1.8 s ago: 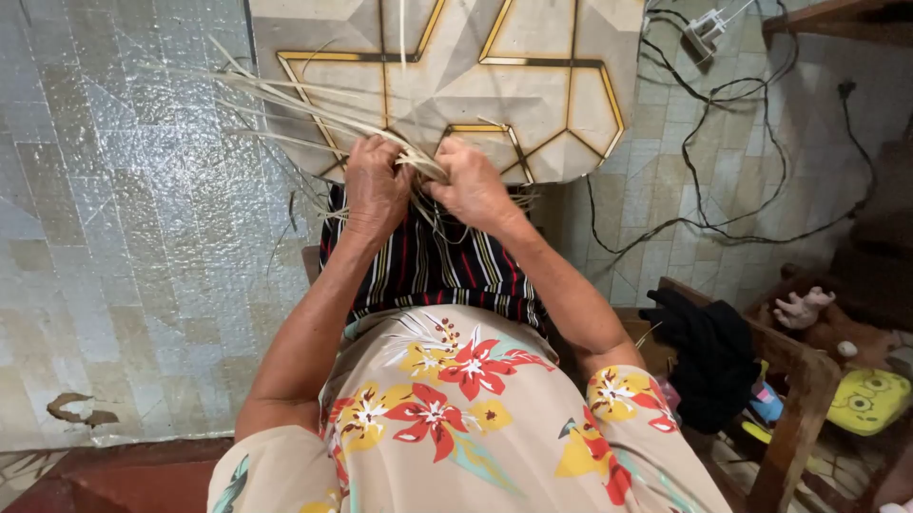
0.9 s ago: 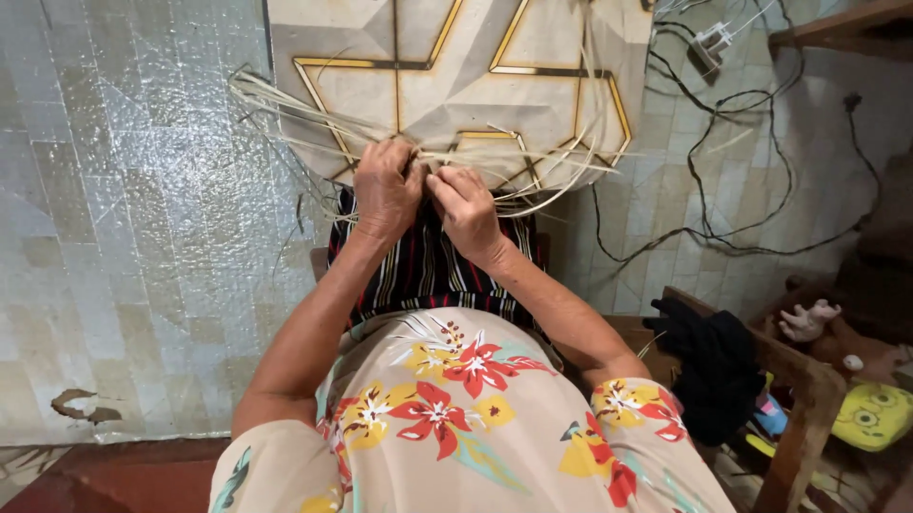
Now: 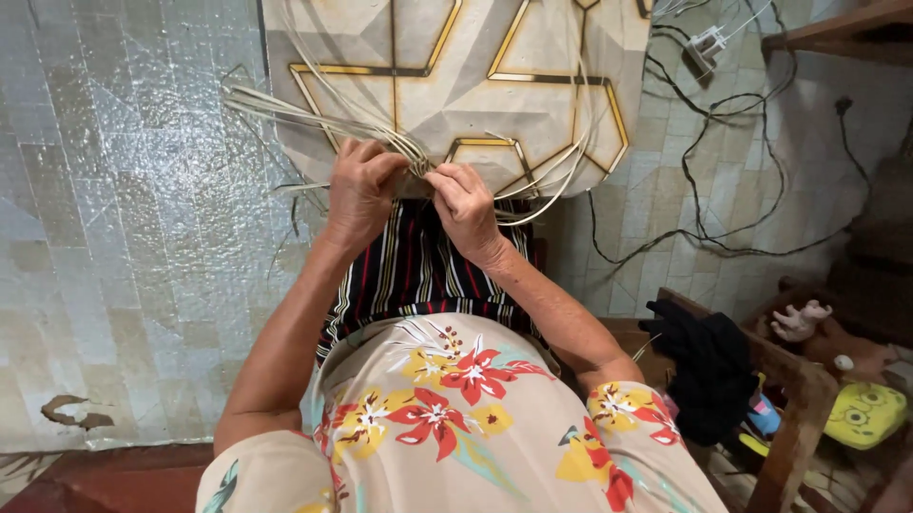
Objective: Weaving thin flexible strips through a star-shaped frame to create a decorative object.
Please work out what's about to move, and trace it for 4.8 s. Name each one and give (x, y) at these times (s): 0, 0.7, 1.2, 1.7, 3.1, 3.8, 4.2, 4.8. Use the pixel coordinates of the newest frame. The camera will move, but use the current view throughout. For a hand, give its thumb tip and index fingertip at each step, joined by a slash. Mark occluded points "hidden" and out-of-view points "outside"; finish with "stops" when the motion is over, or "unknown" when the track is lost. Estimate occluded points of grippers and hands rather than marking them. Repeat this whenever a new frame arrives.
woven bundle of pale straw strips: (419, 165) (432, 163) (416, 200) (421, 147) (426, 157) stops
long thin pale straw strip: hidden hidden hidden hidden hidden (322, 98) (367, 150) (397, 185)
left hand: (406, 167)/(408, 166) (420, 157)/(407, 143) (366, 107)/(386, 111) unknown
right hand: (436, 182)/(426, 175) (442, 190)/(444, 154) (448, 222)/(439, 204) (445, 157)/(440, 144) outside (393, 121)/(397, 138) (372, 218)/(393, 225) (548, 327)/(544, 330)

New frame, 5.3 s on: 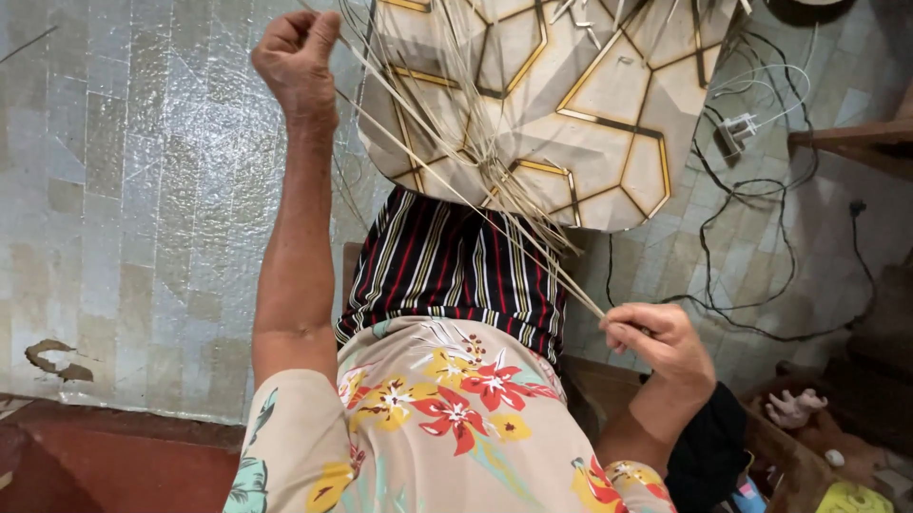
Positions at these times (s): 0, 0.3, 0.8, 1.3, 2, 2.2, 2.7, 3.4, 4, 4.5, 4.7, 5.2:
woven bundle of pale straw strips: (492, 174) (492, 174) (492, 174) (492, 174) (485, 171) (484, 172) (477, 172) (469, 173) (463, 162) (459, 159) (458, 157) (466, 171)
long thin pale straw strip: (464, 192) (461, 169) (492, 195) (546, 178) (514, 162) hidden hidden hidden hidden hidden hidden hidden
left hand: (334, 14)/(325, 23) (438, 131)/(425, 111) (507, 220)/(506, 217) (423, 191)/(418, 200) (482, 164)/(473, 160) (482, 167)/(475, 165) (477, 164)/(473, 162) (467, 164)/(467, 164) (463, 164)/(464, 160) (458, 165)/(462, 165) (452, 162)/(449, 157) (467, 169)/(464, 167)
right hand: (613, 328)/(604, 329) (567, 264)/(567, 275) (519, 227)/(507, 220) (670, 168)/(667, 172) (500, 191)/(495, 184) (500, 189)/(494, 186) (491, 189)/(485, 189) (476, 186)/(484, 186) (474, 165)/(468, 152) (464, 156)/(468, 156) (466, 152)/(467, 153) (470, 186)/(465, 180)

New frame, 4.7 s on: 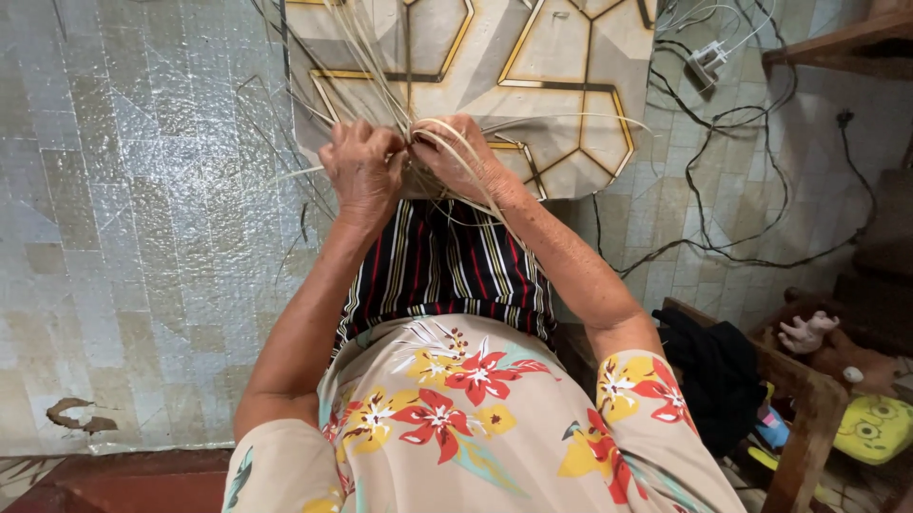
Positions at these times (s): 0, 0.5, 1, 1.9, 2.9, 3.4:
woven bundle of pale straw strips: (408, 151) (418, 164) (417, 163) (421, 162) (432, 171) (435, 171)
left hand: (403, 158)/(397, 153) (417, 163)/(414, 161) (417, 168)/(411, 168) (420, 168)/(418, 166) (427, 157)/(421, 160) (419, 154)/(424, 146)
right hand: (410, 147)/(411, 148) (418, 182)/(414, 176) (407, 161)/(399, 155) (417, 159)/(415, 149) (714, 219)/(732, 214) (448, 188)/(440, 181)

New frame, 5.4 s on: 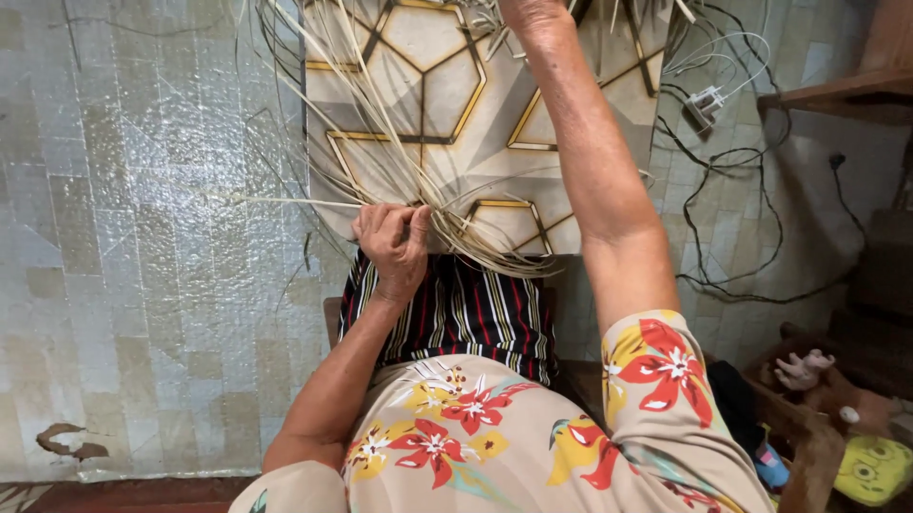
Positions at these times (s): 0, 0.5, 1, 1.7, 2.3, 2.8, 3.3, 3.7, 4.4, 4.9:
long thin pale straw strip: hidden hidden (479, 71) (419, 235) (431, 270) (406, 257) (454, 259) (460, 228) (442, 229) hidden
left hand: (429, 205)/(418, 219) (427, 203)/(421, 218) (394, 228)/(396, 244) (324, 156)/(323, 168) (256, 118)/(250, 126) (347, 213)/(325, 213) (448, 252)/(452, 252) (401, 250)/(397, 258) (434, 225)/(429, 223) (428, 228)/(428, 225)

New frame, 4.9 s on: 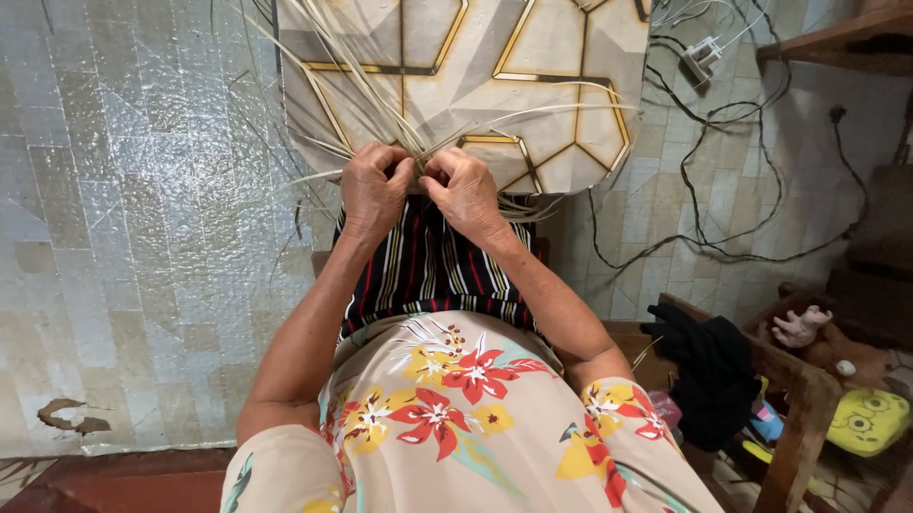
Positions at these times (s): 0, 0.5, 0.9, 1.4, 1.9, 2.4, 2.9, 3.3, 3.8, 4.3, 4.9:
woven bundle of pale straw strips: (418, 168) (410, 162) (409, 164) (412, 165) (417, 168) (426, 170) (424, 171) (422, 173) (420, 175) (433, 155) (428, 156)
left hand: (410, 160)/(410, 157) (405, 161)/(410, 155) (402, 166)/(403, 162) (411, 170)/(408, 170) (416, 171)/(409, 176) (408, 168)/(411, 176) (416, 165)/(413, 172) (338, 93)/(345, 100) (405, 166)/(394, 169) (428, 141)/(419, 149) (424, 137)/(413, 160)
right hand: (419, 180)/(426, 176) (412, 161)/(402, 149) (412, 155)/(401, 156) (419, 164)/(412, 171) (409, 143)/(409, 156) (567, 76)/(608, 86) (422, 196)/(433, 173) (430, 188)/(427, 186) (431, 188)/(426, 186) (439, 157)/(438, 159) (431, 137)/(442, 144)

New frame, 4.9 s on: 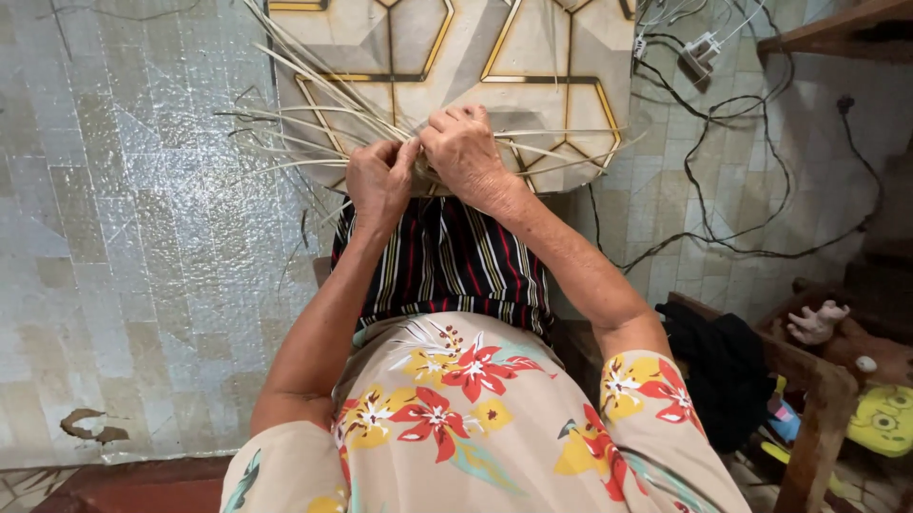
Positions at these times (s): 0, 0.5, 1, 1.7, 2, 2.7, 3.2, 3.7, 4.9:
woven bundle of pale straw strips: (422, 161) (425, 173) (424, 170) (426, 149) (426, 154) (432, 169) (428, 177) (444, 149) (439, 151)
left hand: (415, 141)/(405, 164) (416, 152)/(406, 165) (431, 156)/(412, 166) (424, 133)/(408, 144) (420, 135)/(403, 149) (429, 146)/(417, 157) (410, 145)/(411, 149) outside (434, 145)/(412, 139)
right hand: (423, 142)/(433, 148) (430, 195)/(434, 206) (428, 196)/(432, 200) (434, 146)/(435, 146) (431, 173)/(432, 183) (424, 190)/(423, 177) (432, 191)/(436, 209) (451, 160)/(455, 180) (445, 129)/(429, 115)

